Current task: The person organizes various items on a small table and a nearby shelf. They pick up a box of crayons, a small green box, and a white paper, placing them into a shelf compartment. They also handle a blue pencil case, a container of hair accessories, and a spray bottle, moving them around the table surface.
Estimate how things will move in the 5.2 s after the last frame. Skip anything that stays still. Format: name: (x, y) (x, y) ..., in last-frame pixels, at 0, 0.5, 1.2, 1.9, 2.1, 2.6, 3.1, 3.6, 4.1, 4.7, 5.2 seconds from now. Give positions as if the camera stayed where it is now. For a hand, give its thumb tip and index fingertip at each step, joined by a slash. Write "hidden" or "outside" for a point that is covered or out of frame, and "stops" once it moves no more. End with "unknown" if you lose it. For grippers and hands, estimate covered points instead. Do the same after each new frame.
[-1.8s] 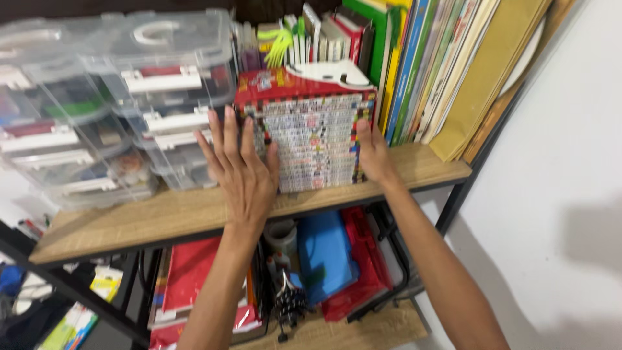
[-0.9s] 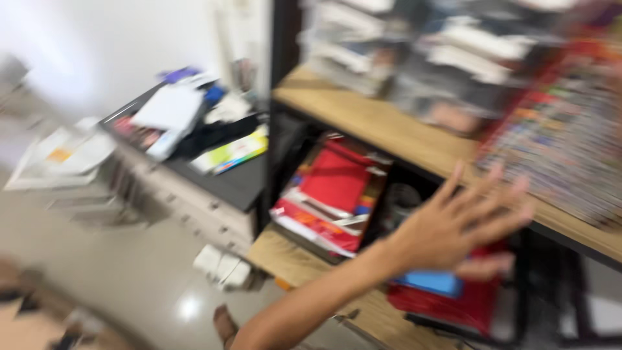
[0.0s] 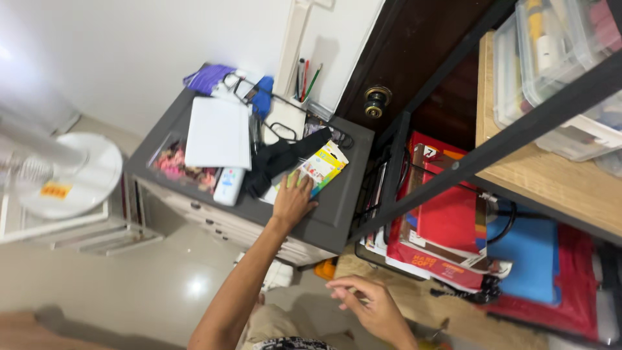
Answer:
yellow colored pencil box: (318, 170) (320, 154) (339, 165) (344, 196) (343, 189) (336, 186) (336, 188) (334, 194) (344, 195) (362, 228) outside
left hand: (315, 205)/(309, 176) (315, 176)/(319, 161) (308, 171)/(315, 163) (314, 196)/(318, 181) (330, 206)/(343, 191) (329, 200)/(341, 189) (320, 201)/(338, 192) (326, 186)/(325, 183) (339, 191)/(343, 189) (357, 214)/(362, 201) (490, 313)/(490, 300)
right hand: (340, 292)/(330, 286) (350, 296)/(344, 290) (344, 224)/(356, 208) (341, 204)/(340, 197) (335, 206)/(336, 203) (341, 205)/(355, 192) (341, 208)/(346, 196) (338, 211)/(342, 201) (354, 200)/(351, 197) (375, 235)/(374, 227) (491, 320)/(491, 304)

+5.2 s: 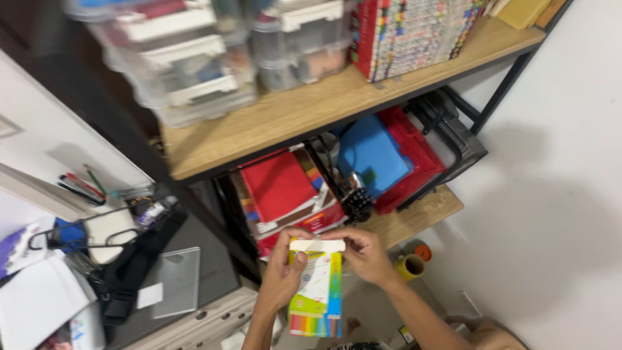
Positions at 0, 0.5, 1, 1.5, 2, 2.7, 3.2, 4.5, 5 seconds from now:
yellow colored pencil box: (317, 286) (364, 266) (369, 215) (325, 179) (326, 171) (322, 151) (328, 162) stops
yellow and green Crayola crayon box: (407, 333) (407, 333) (407, 333) (407, 333) (407, 333) (407, 333) (407, 333) (428, 299) (443, 284)
left hand: (312, 252)/(308, 241) (384, 233)/(381, 221) (418, 229)/(435, 207) (331, 270)/(324, 258) (323, 290)/(317, 280) outside/(323, 342) outside/(319, 344) (432, 281)/(431, 277) (423, 282)/(423, 273)
right hand: (337, 247)/(326, 237) (389, 237)/(384, 222) (412, 234)/(407, 231) (342, 196)/(343, 184) (342, 193)/(340, 182) (332, 178)/(333, 168) (354, 187)/(352, 178) (419, 292)/(434, 296) (433, 283)/(453, 286)

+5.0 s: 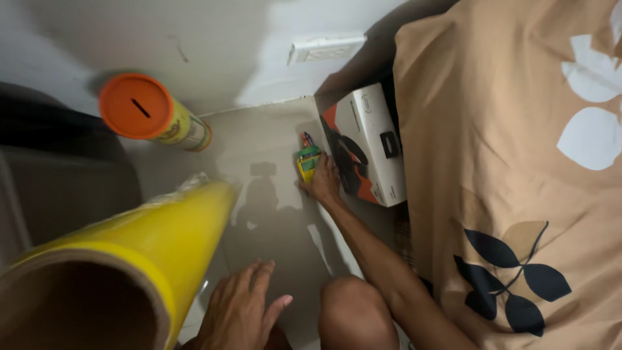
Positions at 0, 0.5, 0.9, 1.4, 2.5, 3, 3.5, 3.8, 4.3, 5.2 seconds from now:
yellow and green Crayola crayon box: (309, 163) (314, 221) hidden hidden hidden hidden hidden hidden hidden hidden
left hand: (285, 298)/(268, 260) (233, 304)/(269, 278) unknown
right hand: (300, 186)/(322, 153) (272, 278)/(338, 195) unknown

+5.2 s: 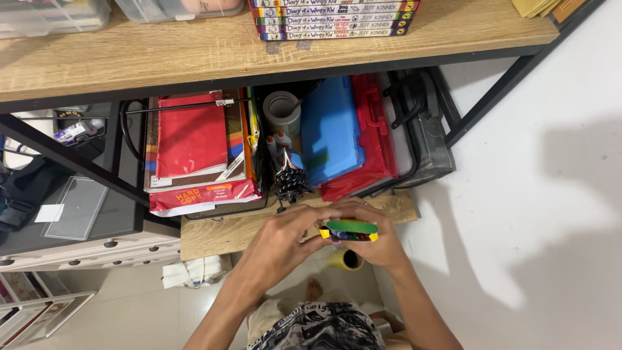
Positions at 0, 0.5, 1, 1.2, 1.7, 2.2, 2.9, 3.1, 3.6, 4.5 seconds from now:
yellow and green Crayola crayon box: (349, 231) (351, 231) (334, 218) (329, 215) (337, 219) (331, 207) (328, 210) (330, 207) stops
left hand: (329, 246)/(337, 210) (328, 245)/(326, 189) (314, 233)/(314, 200) (321, 235)/(316, 202) (326, 241)/(323, 207) (318, 225)/(314, 196) (323, 217)/(314, 199) (321, 212)/(316, 197) (326, 206)/(321, 201) (317, 224)/(308, 207)
right hand: (333, 239)/(334, 215) (341, 236)/(341, 219) (345, 252)/(364, 201) (330, 255)/(333, 207) (331, 249)/(331, 204) (331, 225)/(339, 185) (332, 215)/(338, 203) (332, 214)/(336, 203) (333, 216)/(339, 202) (337, 216)/(340, 210)

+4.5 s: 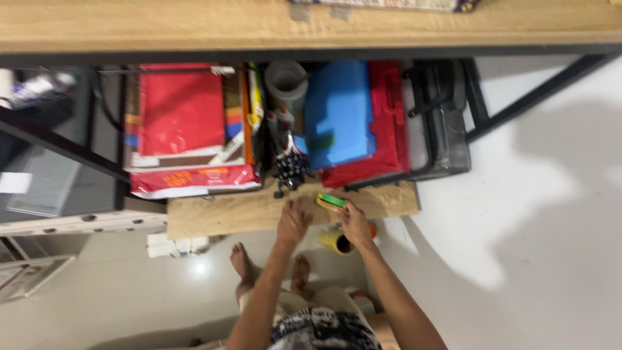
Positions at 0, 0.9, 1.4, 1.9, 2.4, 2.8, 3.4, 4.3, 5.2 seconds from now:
yellow and green Crayola crayon box: (331, 202) (330, 204) (339, 203) (342, 201) (341, 207) (337, 210) (344, 218) (195, 113) (208, 101)
clear plastic lid: (46, 182) (46, 182) (46, 182) (46, 182) (46, 182) (46, 182) (46, 182) (46, 182) (19, 175)
left hand: (312, 217)/(304, 199) (303, 218)/(298, 201) (330, 201)/(329, 191) (334, 200)/(331, 193) (336, 204)/(340, 197) (324, 220)/(334, 204) (332, 226)/(338, 204) (160, 123)/(160, 119) outside/(15, 194)
right hand: (334, 211)/(338, 204) (333, 210)/(337, 199) (338, 208)/(343, 196) (353, 207)/(356, 195) (351, 210)/(349, 204) (348, 219)/(347, 211) (355, 218)/(355, 207) (180, 137)/(195, 117) (168, 225)/(160, 204)

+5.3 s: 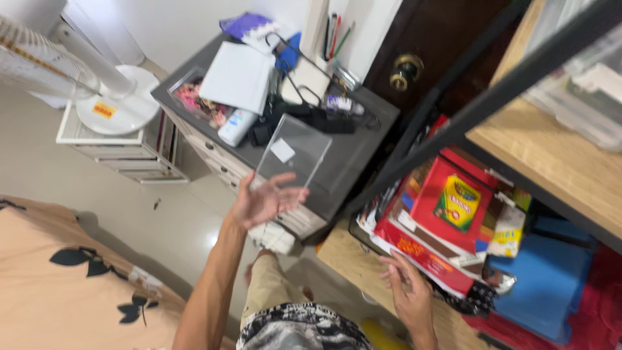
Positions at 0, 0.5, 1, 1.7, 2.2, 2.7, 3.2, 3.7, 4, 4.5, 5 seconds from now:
clear plastic lid: (293, 158) (300, 140) (257, 102) (284, 146) (285, 125) (221, 89) (196, 76) (191, 77) (192, 81) (192, 81) hidden
white paper sheets: (238, 77) (238, 77) (238, 77) (218, 34) (147, 1) (120, 16) (127, 20) (127, 26) (237, 96) (325, 257) outside
left hand: (267, 170)/(298, 173) (288, 177)/(284, 141) (155, 80)/(150, 60) (158, 7)/(164, 2) (80, 1)/(94, 8) (52, 18)/(67, 23) (59, 19)/(75, 25) (66, 30)/(79, 35) (137, 90)/(150, 77) (285, 294)/(332, 230) outside
right hand: (392, 271)/(393, 250) (300, 171)/(305, 157) (205, 103)/(229, 74) (260, 173)/(276, 159) (285, 133)/(295, 127) (232, 92)/(255, 82) (185, 103)/(204, 65) (179, 99)/(191, 63) (235, 87)/(227, 80) (335, 307)/(333, 251) outside

